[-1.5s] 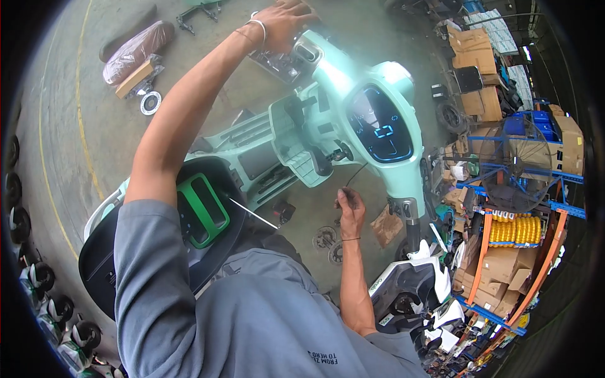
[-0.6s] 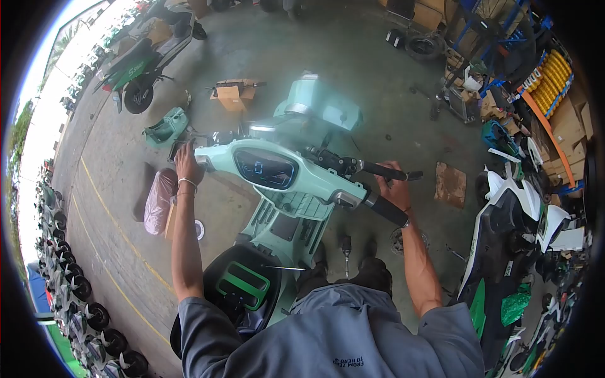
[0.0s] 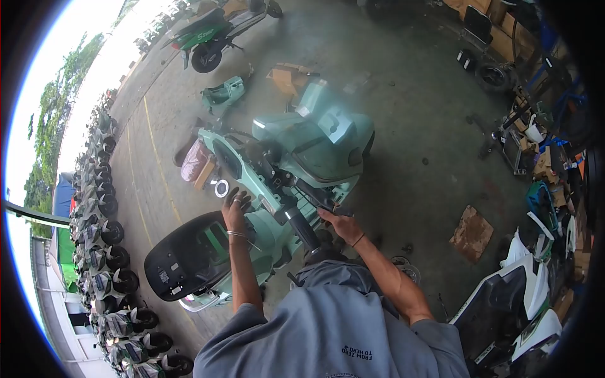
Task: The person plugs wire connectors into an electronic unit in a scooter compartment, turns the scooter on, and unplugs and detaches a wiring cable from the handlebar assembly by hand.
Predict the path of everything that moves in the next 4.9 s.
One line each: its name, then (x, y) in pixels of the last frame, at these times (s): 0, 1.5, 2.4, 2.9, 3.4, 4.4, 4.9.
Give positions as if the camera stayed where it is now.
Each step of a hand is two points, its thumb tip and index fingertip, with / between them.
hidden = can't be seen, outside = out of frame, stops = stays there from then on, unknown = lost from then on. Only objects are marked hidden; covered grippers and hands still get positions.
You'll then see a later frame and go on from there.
wire connector bundle in clear sleeve: hidden (254, 144) (250, 152) (253, 157) (256, 159) (265, 153) (260, 151)
left hand: (238, 194)/(238, 187) (308, 176)/(301, 179) (282, 177)/(288, 170) (290, 171)/(285, 174) (292, 172)/(288, 171) stops
right hand: (320, 212)/(321, 214) (281, 170)/(276, 172) (255, 149)/(249, 153) (259, 152)/(259, 154) (255, 159)/(251, 164) (248, 137)/(257, 144) (245, 105)/(240, 104)

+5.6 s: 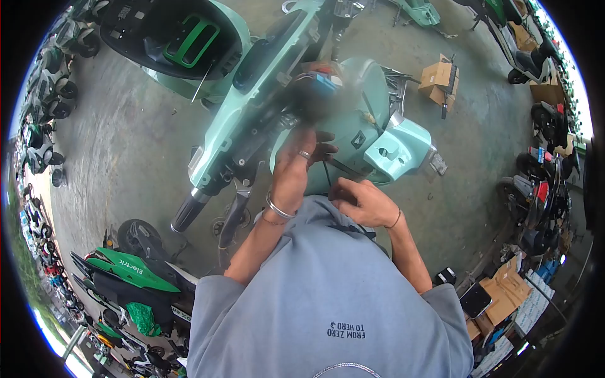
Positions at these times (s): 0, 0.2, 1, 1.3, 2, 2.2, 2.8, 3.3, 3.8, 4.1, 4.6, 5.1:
thin black cable with end connectors: (327, 174) (319, 181) (328, 134) hidden hidden hidden hidden (327, 132) (344, 112) (334, 112) (333, 117) (332, 111)
wire connector bundle in clear sleeve: (320, 83) (320, 83) (331, 91) (322, 89) (331, 87) (327, 90) (327, 86) (322, 85) (336, 88) (332, 85) stops
left hand: (310, 135)/(320, 131) (311, 130)/(320, 128) (312, 125)/(318, 111) (317, 126)/(318, 113) (328, 137)/(323, 121) (321, 139)/(317, 118) (308, 138)/(305, 127) (298, 132)/(317, 119) (325, 107)/(328, 97) (336, 112)/(341, 112) (332, 120)/(337, 115) (330, 125)/(331, 105)
right hand: (340, 207)/(337, 198) (334, 210)/(329, 198) (330, 125)/(341, 116) (327, 113)/(319, 93) (331, 132)/(320, 116) (322, 122)/(323, 104) (329, 125)/(323, 107) (332, 103)/(322, 97) (337, 102)/(331, 94) (330, 99)/(313, 91) (329, 102)/(313, 97) (323, 98)/(312, 93)

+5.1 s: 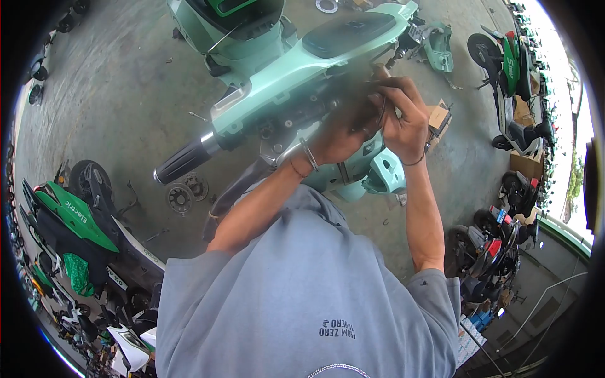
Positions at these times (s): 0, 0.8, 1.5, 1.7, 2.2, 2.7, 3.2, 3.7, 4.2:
thin black cable with end connectors: (382, 113) (392, 137) (388, 137) (389, 136) (379, 129) (382, 134) (381, 141) (380, 149) (380, 140)
left hand: (373, 125)/(379, 107) (376, 103)/(383, 105) (380, 128)/(376, 114) (380, 115)/(383, 116) (373, 110)/(379, 114) (378, 117)/(378, 111) (371, 122)/(376, 106) (384, 124)/(383, 100) (388, 126)/(379, 111)
right hand: (380, 98)/(376, 90) (395, 104)/(393, 87) (382, 103)/(371, 94) (383, 95)/(372, 89) (389, 103)/(377, 96) (380, 103)/(370, 96) (372, 106)/(370, 100) (378, 107)/(374, 95) (375, 97)/(375, 86)

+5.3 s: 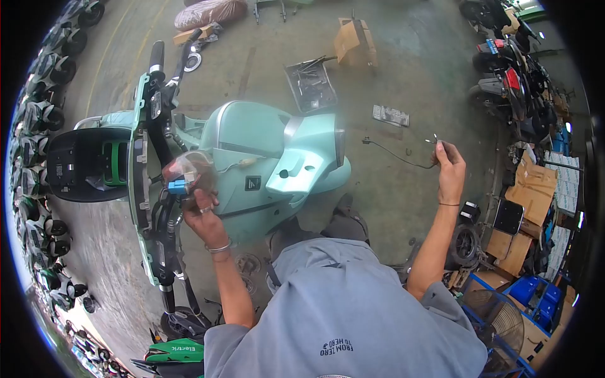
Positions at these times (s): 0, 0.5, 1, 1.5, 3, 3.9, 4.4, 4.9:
thin black cable with end connectors: (405, 160) (427, 223) (436, 160) (379, 67) hidden (225, 14) stops
left hand: (198, 192)/(205, 192) (286, 196)/(261, 196) (419, 112)/(409, 109) (373, 48)/(363, 50) (179, 46)/(185, 54) (219, 10)/(225, 9) (219, 8)/(226, 7) (223, 6)/(229, 4)
right hand: (441, 146)/(436, 145) (436, 208)/(435, 208) (434, 157)/(434, 155) (383, 56)/(382, 56) (186, 2)/(188, 2) (185, 48)/(184, 49) stops

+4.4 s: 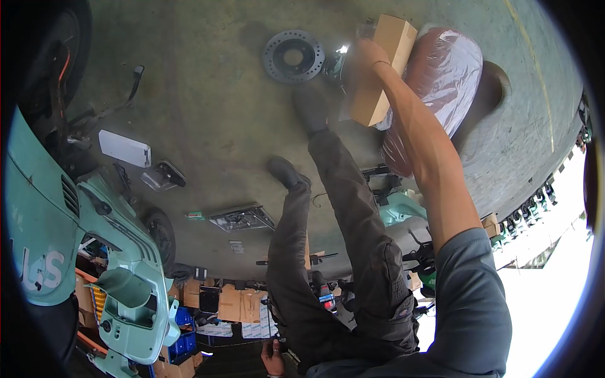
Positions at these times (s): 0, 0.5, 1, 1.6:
thin black cable with end connectors: (269, 326) (270, 325) (273, 346) (249, 371)
left hand: (276, 341)/(277, 339) (279, 340)/(281, 340) (278, 355)/(279, 351) outside
right hand: (357, 53)/(357, 46) (352, 58)/(355, 46) (354, 134)/(349, 114) outside

